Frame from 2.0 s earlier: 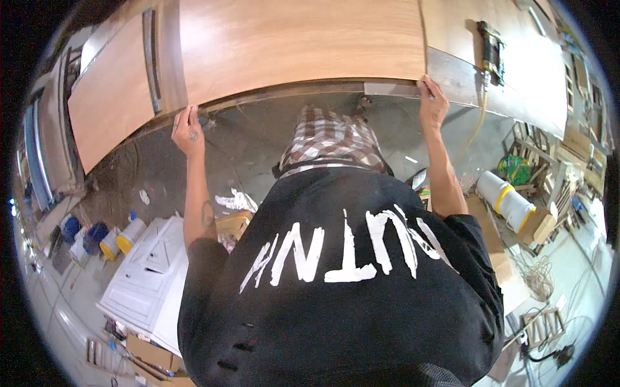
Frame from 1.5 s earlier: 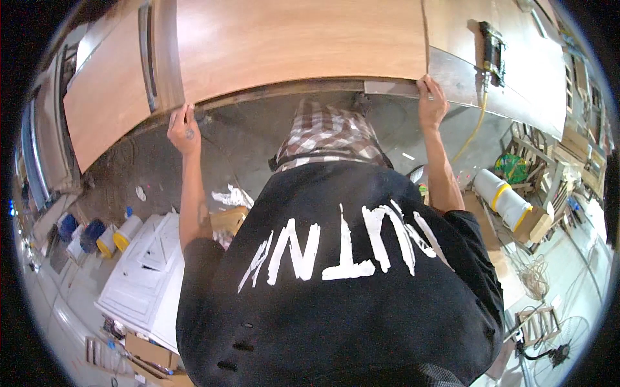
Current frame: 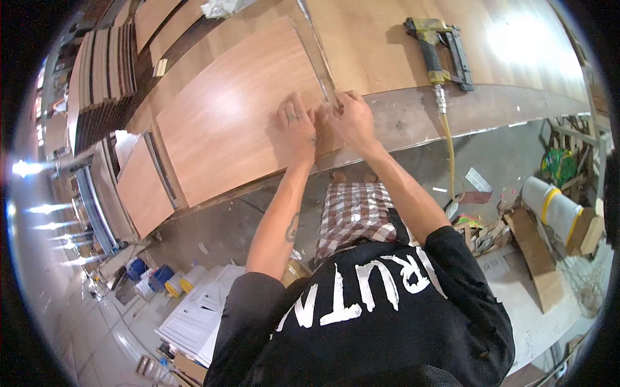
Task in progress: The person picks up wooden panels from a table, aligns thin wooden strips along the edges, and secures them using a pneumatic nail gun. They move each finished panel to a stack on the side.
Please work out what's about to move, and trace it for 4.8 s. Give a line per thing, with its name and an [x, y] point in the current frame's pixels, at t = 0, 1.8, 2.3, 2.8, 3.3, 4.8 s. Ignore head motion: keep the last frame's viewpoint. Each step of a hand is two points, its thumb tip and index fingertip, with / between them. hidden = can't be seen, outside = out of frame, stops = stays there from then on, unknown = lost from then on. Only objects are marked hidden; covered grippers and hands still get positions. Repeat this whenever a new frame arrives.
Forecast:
large wooden panel: [237, 111] [245, 122] stops
yellow and black pneumatic nail gun: [438, 52] [438, 52] [455, 60] [432, 118] [380, 158] [401, 166]
left hand: [312, 113]/[293, 95] [299, 159]/[299, 136] [337, 149]/[343, 135] [338, 150]/[347, 139] [343, 146]/[352, 134] [210, 176]/[210, 170]
right hand: [331, 103]/[336, 92] [401, 109]/[413, 97] [414, 43]/[435, 35] [421, 118]/[430, 113] [372, 169]/[382, 161] [385, 168]/[396, 165]

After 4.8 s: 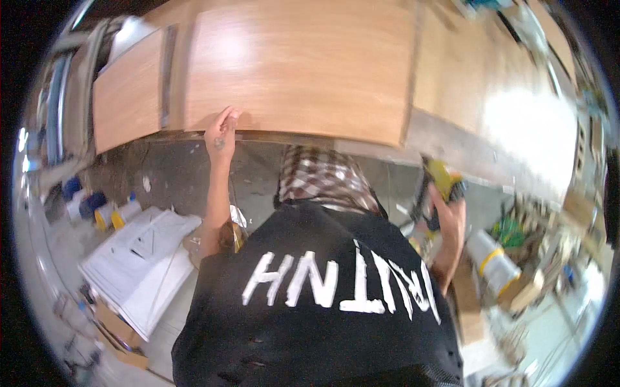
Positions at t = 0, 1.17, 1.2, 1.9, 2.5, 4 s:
yellow and black pneumatic nail gun: [439, 189] outside [223, 2] outside [217, 0] [177, 126]
left hand: [240, 109]/[237, 102] [238, 29]/[233, 24] [238, 29]/[234, 24] [234, 30]/[230, 25] [237, 31]/[232, 22] [243, 131]/[233, 128]
right hand: [431, 186]/[434, 186] [214, 5]/[225, 1] [213, 7]/[224, 3] [210, 6]/[222, 1] [206, 6]/[218, 0] [176, 136]/[181, 122]

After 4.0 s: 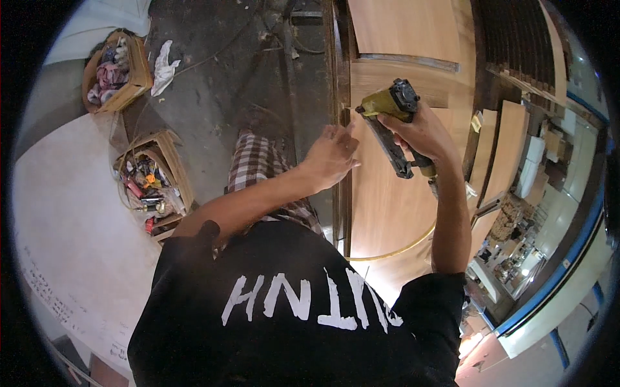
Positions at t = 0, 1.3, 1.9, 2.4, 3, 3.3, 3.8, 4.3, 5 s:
yellow and black pneumatic nail gun: [397, 124] [393, 122] [412, 173] [389, 286] [425, 276] [428, 263] [426, 258] [422, 255] [413, 268]
left hand: [356, 165]/[352, 143] [368, 174]/[360, 161] [356, 167]/[354, 154] [394, 222]/[404, 206] [406, 236]/[419, 230] [404, 241]/[414, 232] [405, 241]/[417, 232] [402, 240]/[413, 230] [398, 203]/[399, 190]
right hand: [382, 114]/[395, 120] [380, 115]/[395, 123] [407, 164]/[412, 166] [393, 281]/[388, 283] [428, 270]/[421, 269] [432, 257]/[427, 253] [428, 251]/[425, 249] [425, 248]/[422, 245] [417, 257]/[417, 256]

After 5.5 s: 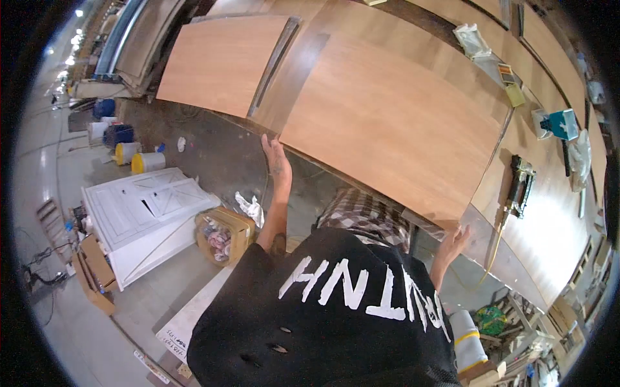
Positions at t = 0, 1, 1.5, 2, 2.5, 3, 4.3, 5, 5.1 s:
large wooden panel: [392, 126] [369, 165] [356, 179] [173, 33] outside outside outside stops
yellow and black pneumatic nail gun: [518, 186] [518, 186] [518, 186] [518, 186] [518, 186] [518, 186] [518, 186] [518, 186] [512, 167]
left hand: [272, 143]/[265, 137] [258, 167]/[274, 162] [287, 148]/[300, 147] [216, 37]/[211, 32] outside [184, 35]/[203, 30] outside outside outside
right hand: [458, 224]/[469, 222] [439, 234]/[431, 221] [407, 268]/[408, 254] [268, 241]/[305, 244] [184, 21]/[206, 9] outside outside [510, 220]/[523, 222] [509, 182]/[516, 186]

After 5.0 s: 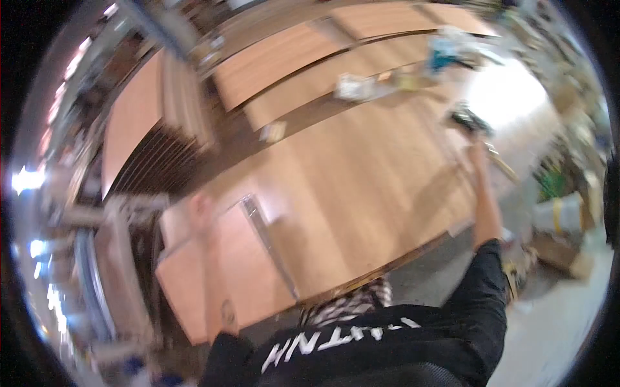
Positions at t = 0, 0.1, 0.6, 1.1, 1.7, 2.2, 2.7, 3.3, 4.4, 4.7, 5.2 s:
large wooden panel: [134, 116] [134, 116] [135, 111] [128, 124] [119, 134] hidden hidden hidden hidden hidden hidden
yellow and black pneumatic nail gun: [471, 122] [459, 125] [470, 139] [487, 195] [387, 230] [372, 210] stops
left hand: [221, 187]/[219, 182] [217, 193]/[211, 187] [170, 146]/[147, 134] [185, 134]/[165, 120] [192, 167]/[179, 161] [191, 330]/[188, 330] [200, 331]/[192, 324] [201, 320]/[196, 313] [195, 322]/[193, 318] [195, 323]/[192, 319] [194, 324]/[188, 320]
right hand: [493, 150]/[500, 139] [467, 135]/[472, 130] [471, 154]/[474, 141] [488, 197]/[496, 196] [385, 239]/[397, 229] [344, 244]/[348, 229] [315, 301]/[321, 288] [325, 284]/[331, 269] [315, 284]/[320, 277] [314, 291]/[319, 285] [317, 292]/[321, 287]

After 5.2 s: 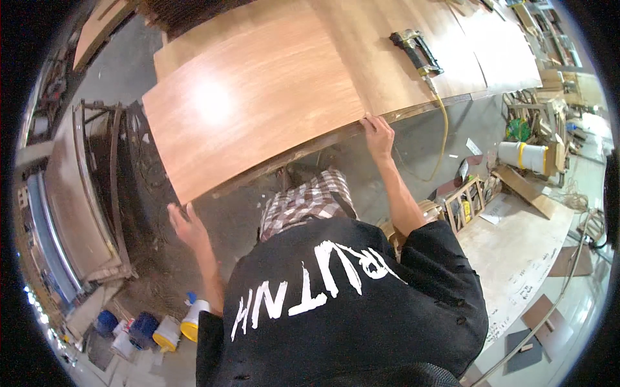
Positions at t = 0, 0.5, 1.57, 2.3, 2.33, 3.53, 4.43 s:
large wooden panel: [250, 106] [251, 123] stops
yellow and black pneumatic nail gun: [417, 53] [417, 53] [384, 126] [404, 122] [409, 120] [140, 72] [156, 51]
left hand: [191, 201]/[180, 199] [332, 94]/[314, 77] [327, 95]/[310, 78] [315, 99]/[294, 86] [304, 102]/[281, 91] [170, 85]/[165, 84] [205, 159]/[185, 173]
right hand: [364, 120]/[367, 116] [367, 113]/[371, 103] [379, 134]/[381, 131] [395, 126]/[398, 127] [403, 120]/[405, 121] [130, 82]/[142, 68] [144, 66]/[156, 44]

